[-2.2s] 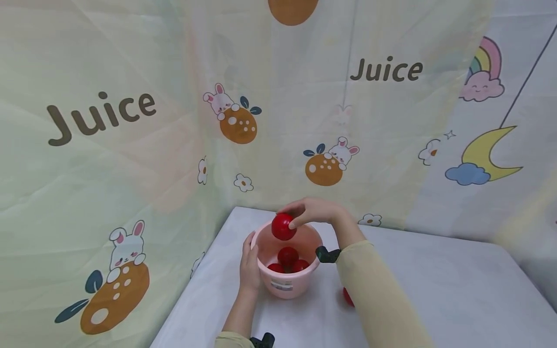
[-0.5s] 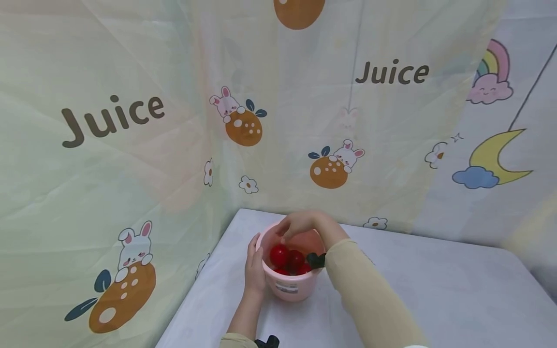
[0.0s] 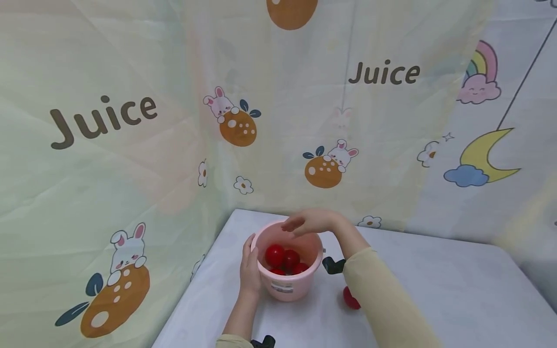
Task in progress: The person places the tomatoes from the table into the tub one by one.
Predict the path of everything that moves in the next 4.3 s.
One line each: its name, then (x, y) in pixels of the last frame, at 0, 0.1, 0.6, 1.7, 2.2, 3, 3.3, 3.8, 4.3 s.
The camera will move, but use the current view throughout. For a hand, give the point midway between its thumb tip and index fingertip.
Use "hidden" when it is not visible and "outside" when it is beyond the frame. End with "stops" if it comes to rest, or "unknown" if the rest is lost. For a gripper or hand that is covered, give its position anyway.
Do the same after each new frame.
red tomato: (361, 270) (361, 270) (361, 270) (361, 270) (361, 270) (361, 271) (361, 270) (361, 270) (361, 258)
right hand: (287, 234) (291, 233) (329, 229) (369, 260) (369, 267) (366, 267) (366, 269) (367, 269) (368, 256)

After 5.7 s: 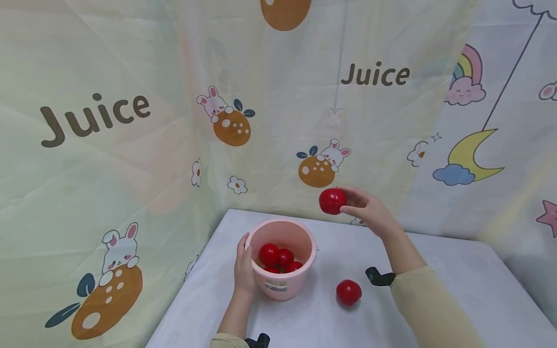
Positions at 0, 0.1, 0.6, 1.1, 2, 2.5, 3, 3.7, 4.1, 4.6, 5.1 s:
red tomato: (332, 201) (328, 201) (303, 205) (283, 214) (269, 241) (273, 244) (291, 250) stops
right hand: (341, 199) (336, 199) (310, 203) (288, 210) (271, 240) (269, 240) (280, 234) (325, 236) (345, 263) (349, 282) (348, 288)

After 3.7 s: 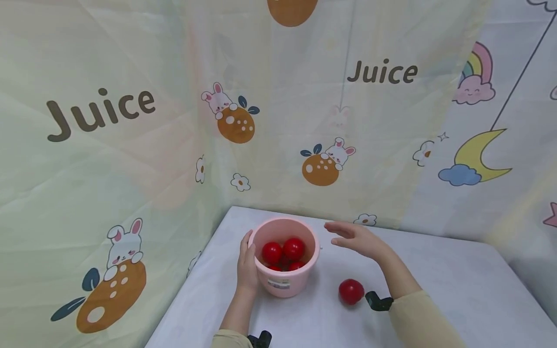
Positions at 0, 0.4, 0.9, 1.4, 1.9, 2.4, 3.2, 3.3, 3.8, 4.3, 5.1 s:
red tomato: (351, 292) (351, 292) (351, 292) (353, 291) (352, 292) (353, 289) (356, 265) (357, 262) (358, 245) (356, 226) (330, 214)
right hand: (329, 235) (348, 262) (352, 281) (352, 287) (351, 287) (353, 286) (358, 263) (358, 259) (360, 244) (358, 224) (331, 212)

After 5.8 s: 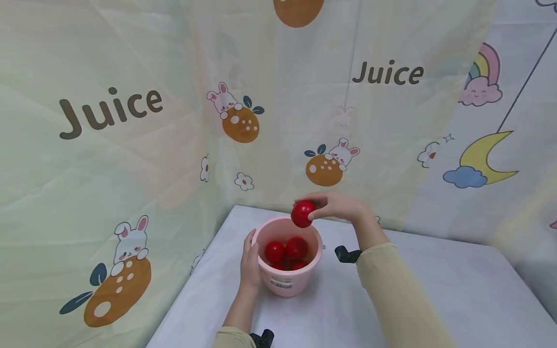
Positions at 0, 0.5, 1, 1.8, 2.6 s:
red tomato: (303, 214) (284, 228) (276, 237) (292, 268) (292, 268)
right hand: (303, 211) (283, 228) (275, 238) (299, 233) (380, 274)

